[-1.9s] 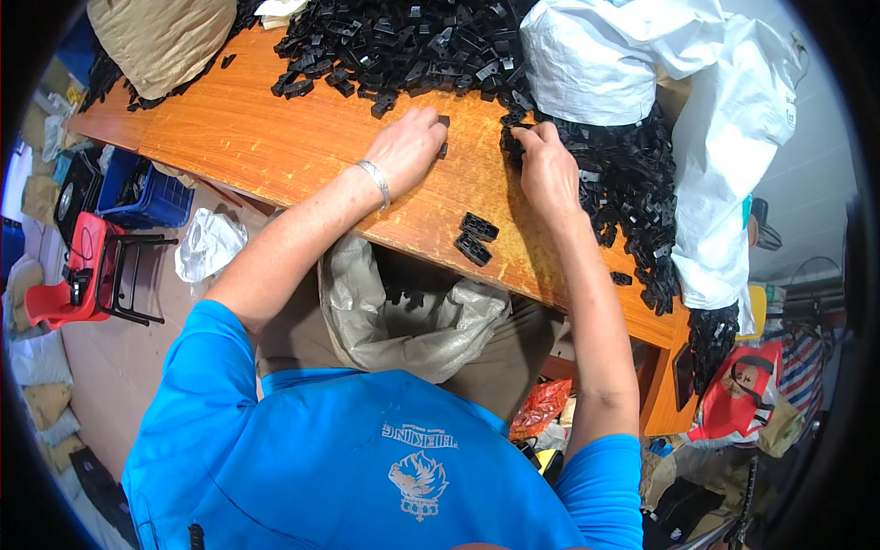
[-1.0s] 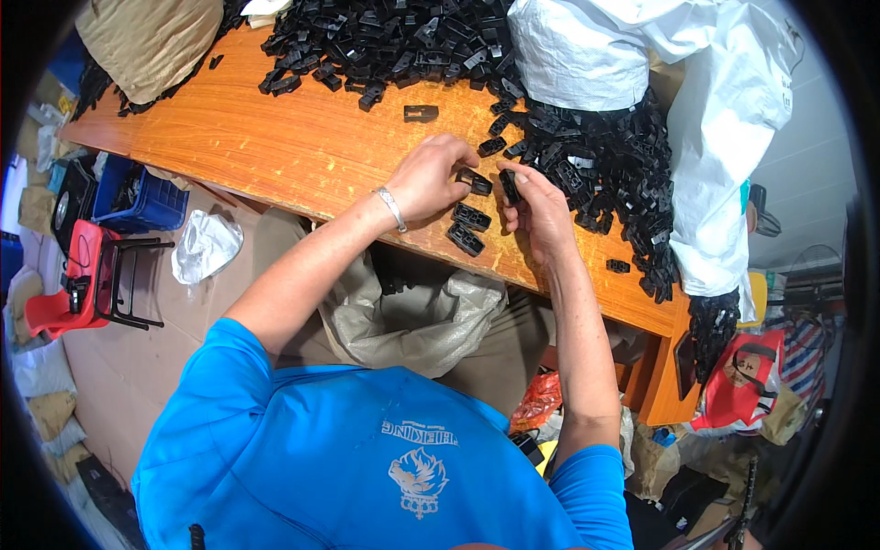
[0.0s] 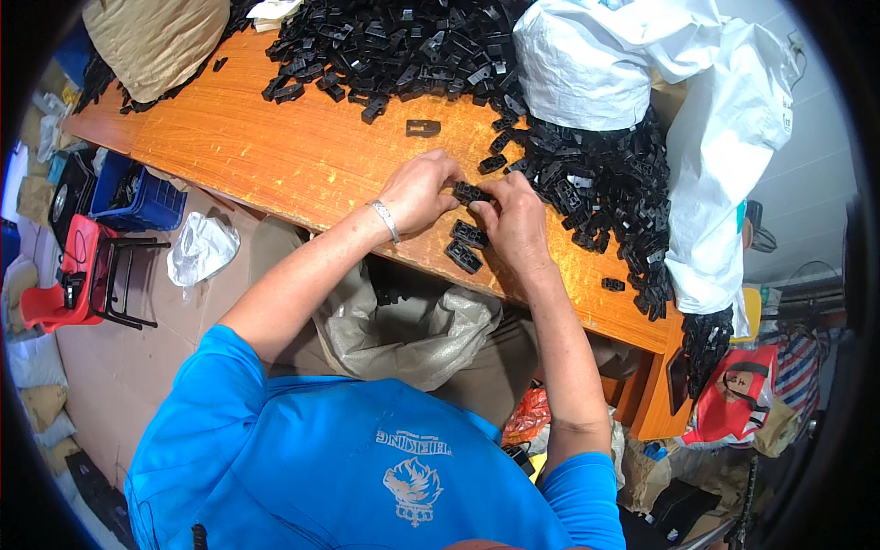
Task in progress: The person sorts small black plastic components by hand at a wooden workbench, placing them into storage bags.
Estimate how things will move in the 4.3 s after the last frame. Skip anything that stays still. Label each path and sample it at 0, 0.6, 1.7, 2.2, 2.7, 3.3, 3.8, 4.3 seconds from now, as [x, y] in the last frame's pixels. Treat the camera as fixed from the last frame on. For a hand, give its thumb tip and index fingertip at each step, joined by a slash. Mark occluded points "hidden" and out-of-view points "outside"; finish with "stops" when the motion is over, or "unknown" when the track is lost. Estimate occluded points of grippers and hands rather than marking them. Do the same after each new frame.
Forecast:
black plastic buckle frame: [469, 192] [473, 199] [463, 223] [463, 223] [463, 223] hidden hidden hidden
black plastic buckle insert: [478, 195] [477, 199] [466, 223] [466, 223] [466, 223] hidden hidden hidden
black plastic buckle frame: [422, 128] [422, 128] [461, 181] [463, 178] [464, 205] hidden hidden hidden
black plastic buckle insert: [492, 164] [492, 164] [486, 175] [470, 178] [470, 200] hidden hidden hidden
left hand: [453, 203]/[455, 180] [463, 196]/[456, 190] [446, 186]/[450, 161] [454, 184]/[447, 169] [458, 191]/[448, 185] [362, 172]/[361, 134] [397, 127]/[390, 82] [431, 186]/[447, 147]
right hand: [477, 206]/[482, 189] [473, 212]/[482, 201] [489, 191]/[495, 172] [477, 189]/[474, 172] [479, 205]/[473, 189] [495, 290]/[492, 270] [576, 239]/[593, 213] [542, 233]/[549, 212]

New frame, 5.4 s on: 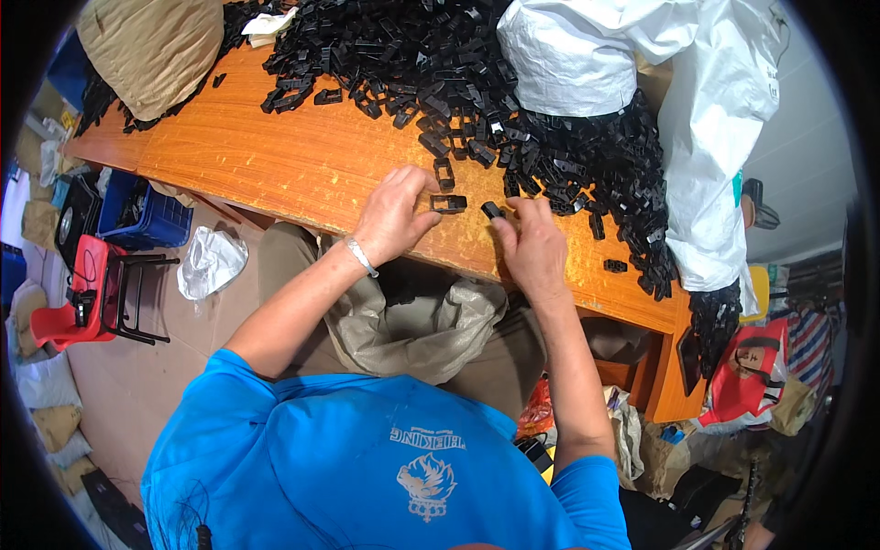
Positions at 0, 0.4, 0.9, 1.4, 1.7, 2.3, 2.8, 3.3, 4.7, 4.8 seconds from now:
black plastic buckle insert: [492, 210] [496, 212] [460, 213] [457, 219] hidden hidden hidden hidden hidden hidden
black plastic buckle frame: [444, 173] [444, 173] [444, 173] [444, 173] [448, 181] [453, 208] [454, 214] [410, 285] hidden hidden
black plastic buckle insert: hidden hidden [536, 205] [536, 205] [536, 205] [481, 196] [458, 214] [413, 285] hidden hidden
black plastic buckle frame: [433, 143] [433, 143] [433, 143] [433, 143] [433, 143] [433, 143] [433, 143] [445, 152] [457, 206] [453, 205]
black plastic buckle insert: hidden hidden hidden hidden hidden hidden [536, 202] [536, 202] [499, 217] [470, 206]
left hand: [436, 211]/[435, 190] [439, 219]/[442, 196] [438, 222]/[440, 200] [447, 209]/[435, 208] [438, 197]/[447, 179] [444, 221]/[446, 196] [449, 216]/[443, 201] [447, 173]/[444, 153] [443, 217]/[447, 194] [443, 215]/[446, 194]
right hand: [505, 216]/[513, 205] [501, 224]/[507, 211] [463, 223]/[462, 202] [459, 229]/[460, 209] [446, 273]/[450, 251] [484, 208]/[487, 189] [461, 224]/[459, 201] [423, 299]/[422, 276] [499, 230]/[499, 210] [469, 219]/[473, 199]

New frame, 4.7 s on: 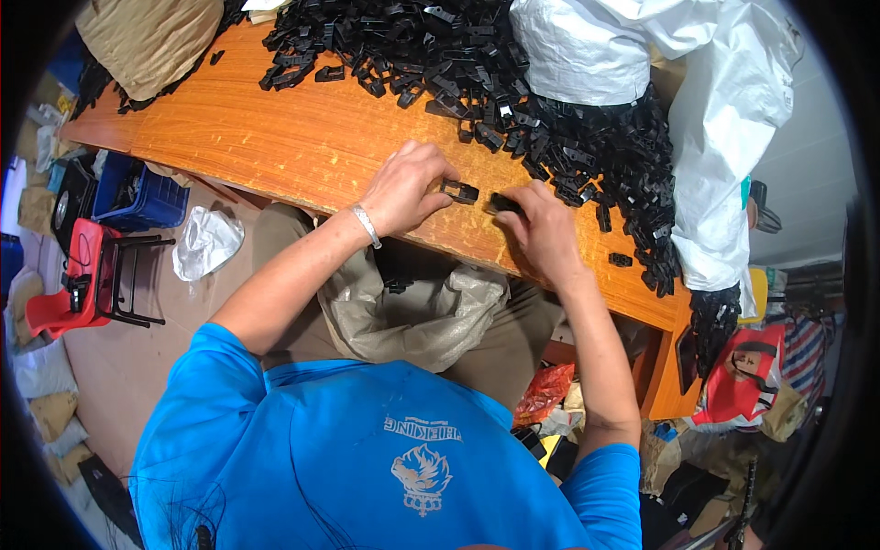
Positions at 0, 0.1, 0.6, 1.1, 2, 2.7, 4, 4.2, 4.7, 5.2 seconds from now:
black plastic buckle insert: [503, 203] [473, 191] [456, 195] [456, 207] hidden hidden hidden hidden hidden hidden
black plastic buckle insert: hidden hidden hidden hidden [514, 189] [451, 193] hidden hidden hidden hidden
black plastic buckle frame: [443, 109] [443, 109] [443, 109] [443, 109] [443, 109] [443, 109] [449, 170] [446, 178] [450, 186] [443, 187]
black plastic buckle insert: hidden hidden hidden hidden hidden [526, 181] [516, 208] [520, 220] [471, 190] [447, 188]
left hand: [444, 201]/[449, 178] [444, 200]/[448, 178] [449, 197]/[446, 184] [444, 198]/[439, 188] [446, 195]/[451, 171] [446, 188]/[438, 179] [454, 179]/[455, 148] [441, 189]/[443, 162] [436, 197]/[438, 176] [436, 195]/[435, 175]
right hand: [502, 216]/[503, 196] [472, 205]/[477, 184] [458, 211]/[464, 181] [453, 225]/[458, 198] [512, 200]/[521, 183] [464, 204]/[457, 176] [523, 189]/[530, 189] [538, 202]/[537, 196] [472, 203]/[479, 181] [456, 202]/[453, 175]

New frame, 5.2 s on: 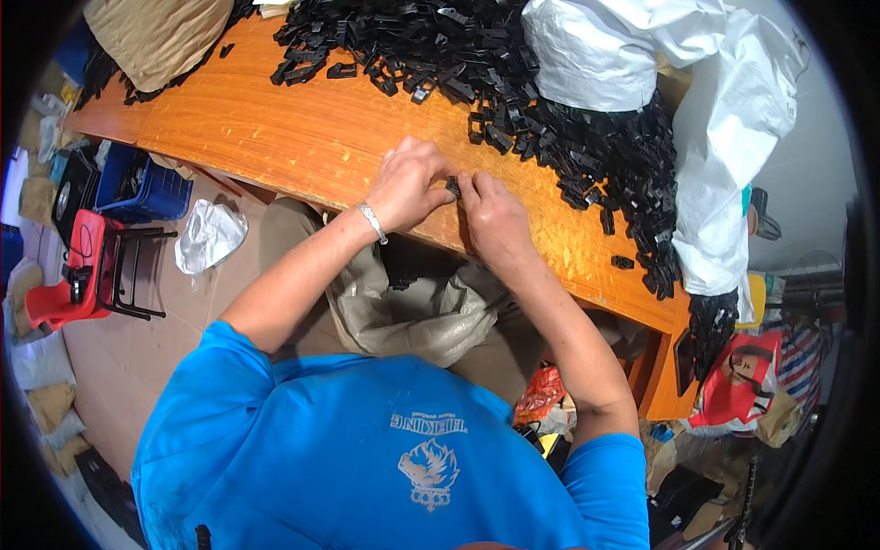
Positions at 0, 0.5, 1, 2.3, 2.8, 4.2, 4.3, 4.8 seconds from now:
black plastic buckle frame: hidden hidden [471, 185] [407, 262] hidden hidden hidden hidden
black plastic buckle insert: hidden [570, 197] [566, 200] [410, 263] hidden hidden hidden hidden
black plastic buckle frame: hidden hidden hidden hidden [491, 156] [482, 201] stops
black plastic buckle insert: hidden hidden hidden hidden [568, 188] [536, 207] [520, 200] [488, 202]
left hand: [446, 194]/[445, 175] [454, 137]/[468, 124] [463, 191]/[471, 169] [460, 171]/[461, 157] [485, 163]/[482, 145] [468, 203]/[478, 183] [466, 210]/[475, 185] [474, 199]/[469, 187]
right hand: [465, 201]/[462, 176] [433, 282]/[433, 255] [565, 210]/[576, 197] [425, 277]/[422, 250] [567, 202]/[571, 191] [533, 215]/[542, 200] [517, 214]/[526, 197] [485, 214]/[489, 195]

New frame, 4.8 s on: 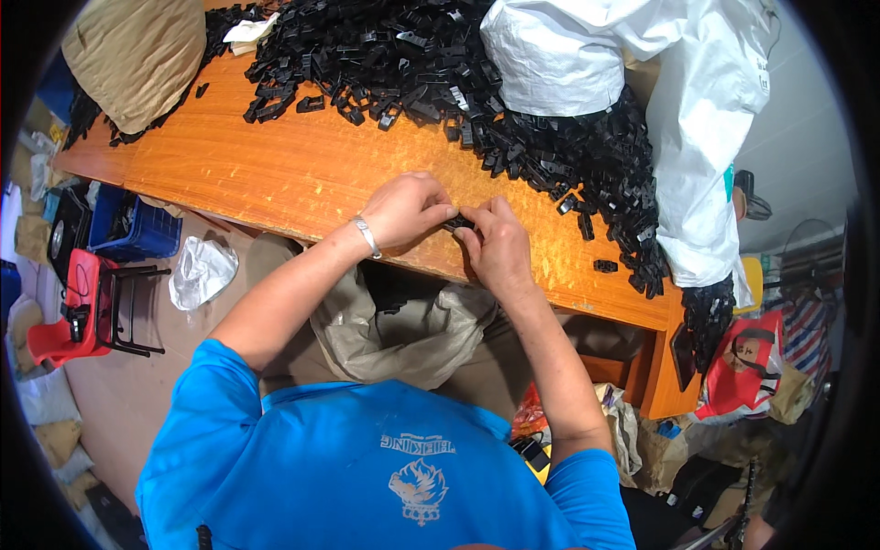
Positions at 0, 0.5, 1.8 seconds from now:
black plastic buckle frame: [457, 221] [399, 299] hidden
black plastic buckle insert: [463, 221] [402, 299] hidden
left hand: [450, 219]/[444, 208] [455, 168]/[457, 147] [448, 192]/[450, 184]
right hand: [462, 233]/[464, 213] [416, 309]/[416, 286] [494, 208]/[514, 198]

